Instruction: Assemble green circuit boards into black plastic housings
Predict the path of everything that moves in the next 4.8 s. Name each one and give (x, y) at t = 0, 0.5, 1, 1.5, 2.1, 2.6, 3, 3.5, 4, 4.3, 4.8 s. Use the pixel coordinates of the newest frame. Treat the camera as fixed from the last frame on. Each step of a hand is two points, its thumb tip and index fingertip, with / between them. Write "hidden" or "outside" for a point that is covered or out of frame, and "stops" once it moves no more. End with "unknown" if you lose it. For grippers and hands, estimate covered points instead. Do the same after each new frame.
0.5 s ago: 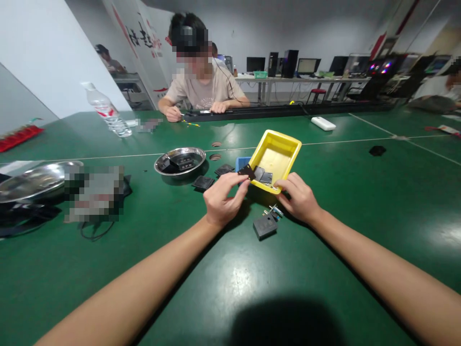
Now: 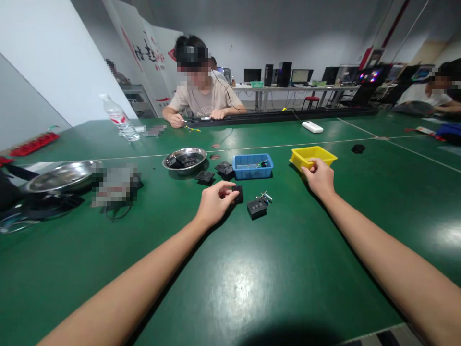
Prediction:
black plastic housing: (257, 208) (257, 208) (257, 208) (257, 208) (257, 208) (236, 218) (227, 206) (224, 208) (229, 209) stops
green circuit board: (265, 198) (269, 198) (253, 197) (256, 196) hidden hidden hidden (267, 196) (269, 188) (268, 185) (267, 184)
flat black cover plate: (237, 190) (238, 203) (228, 206) (228, 203) (236, 199) (250, 196) stops
left hand: (238, 192)/(235, 189) (237, 203)/(231, 206) (226, 211)/(224, 212) (227, 206)/(222, 210) (230, 212)/(235, 211) (242, 230)/(239, 209) (226, 208)/(227, 193) (217, 201)/(229, 199) (236, 217)/(232, 202) (234, 212)/(233, 204) (232, 217)/(232, 206)
right hand: (299, 167)/(301, 166) (267, 201)/(265, 189) (251, 202)/(244, 196) (252, 199)/(247, 190) (243, 208)/(237, 204) (256, 202)/(252, 202) (257, 202)/(252, 202) (261, 199)/(255, 196) (266, 193)/(265, 185) (267, 190)/(269, 185) (268, 189)/(267, 180)

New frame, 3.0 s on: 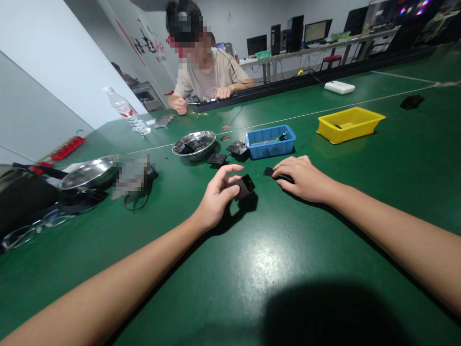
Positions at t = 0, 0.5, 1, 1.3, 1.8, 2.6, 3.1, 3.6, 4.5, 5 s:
black plastic housing: (244, 187) (241, 189) (247, 191) (248, 193) (250, 194) (253, 187) stops
green circuit board: hidden (291, 173) (292, 163) (291, 160) stops
left hand: (243, 189)/(242, 173) (232, 183)/(246, 180) (256, 199)/(249, 183) (253, 193)/(251, 185) (251, 200)/(250, 187) (252, 196)/(250, 183) stops
right hand: (278, 182)/(272, 181) (283, 177)/(274, 175) (288, 170)/(286, 161) (289, 166)/(290, 160) (290, 165)/(288, 154) (261, 193)/(255, 185) stops

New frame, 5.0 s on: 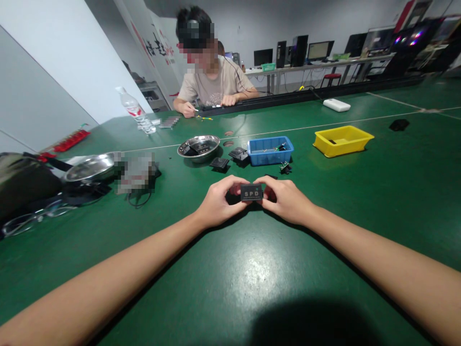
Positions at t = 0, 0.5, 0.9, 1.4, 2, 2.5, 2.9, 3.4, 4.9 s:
right hand: (261, 201)/(252, 188) (260, 200)/(252, 187) (261, 200)/(252, 188) (261, 200)/(253, 188) (261, 200)/(253, 188) (260, 201)/(252, 188) (259, 200)/(258, 195) (260, 200)/(262, 201) (256, 216)/(238, 202)

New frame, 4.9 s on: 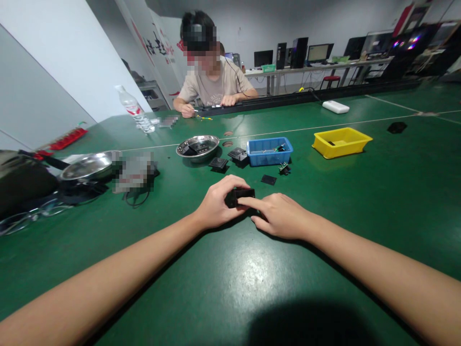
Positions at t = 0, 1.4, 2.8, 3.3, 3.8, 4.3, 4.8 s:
black plastic housing: (242, 197) (236, 188) (232, 196) stops
flat black cover plate: (269, 180) (268, 187) (252, 189) (257, 185) (255, 187) (257, 188) (265, 188)
left hand: (249, 203)/(249, 191) (242, 194)/(242, 182) (248, 197)/(245, 185) (247, 194)/(245, 190) (248, 196)/(248, 184) (247, 195)/(246, 183) (243, 198)/(243, 186)
right hand: (254, 217)/(236, 202) (272, 184)/(262, 184) (260, 197)/(256, 184) (264, 184)/(269, 198) (262, 188)/(262, 195) (260, 196)/(256, 184) (267, 192)/(264, 185)

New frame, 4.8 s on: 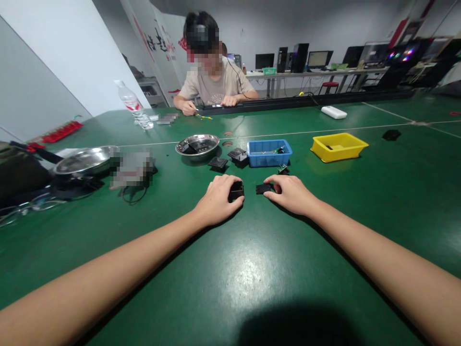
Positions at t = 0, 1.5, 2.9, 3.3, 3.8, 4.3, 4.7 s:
green circuit board: (284, 170) (284, 171) (252, 193) (253, 194) (252, 190) stops
left hand: (242, 198)/(242, 186) (241, 197)/(242, 185) (250, 201)/(249, 191) (250, 201)/(251, 190) (249, 198)/(249, 185) stops
right hand: (266, 193)/(263, 186) (284, 177)/(282, 170) (256, 198)/(256, 194) (258, 203)/(254, 190) (261, 199)/(256, 185) stops

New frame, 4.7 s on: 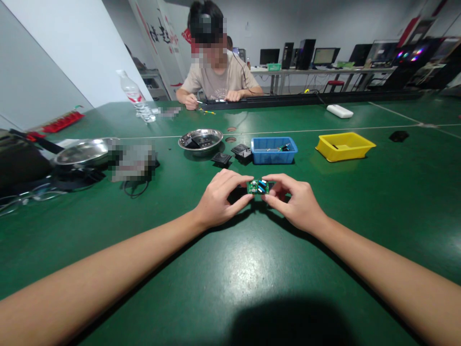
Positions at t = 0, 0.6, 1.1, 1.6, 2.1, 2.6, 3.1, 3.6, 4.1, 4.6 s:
black plastic housing: (237, 193) (237, 193) (237, 193) (237, 193) (237, 193) (238, 188) (238, 183) (243, 183) (241, 189) (246, 188)
green circuit board: (258, 187) (258, 187) (257, 195) (259, 189) (257, 193) (259, 194) (292, 167) (291, 170) stops
left hand: (252, 195)/(254, 182) (252, 195)/(251, 191) (250, 193)/(243, 201) (256, 201)/(254, 181) (253, 198)/(252, 192) (254, 200)/(254, 187) (239, 192)/(240, 180) (241, 190)/(245, 179) (246, 199)/(239, 184) (244, 195)/(242, 185)
right hand: (264, 198)/(260, 183) (262, 196)/(261, 194) (260, 199)/(267, 208) (264, 190)/(268, 200) (261, 201)/(259, 183) (263, 201)/(256, 188) (291, 172)/(290, 164) stops

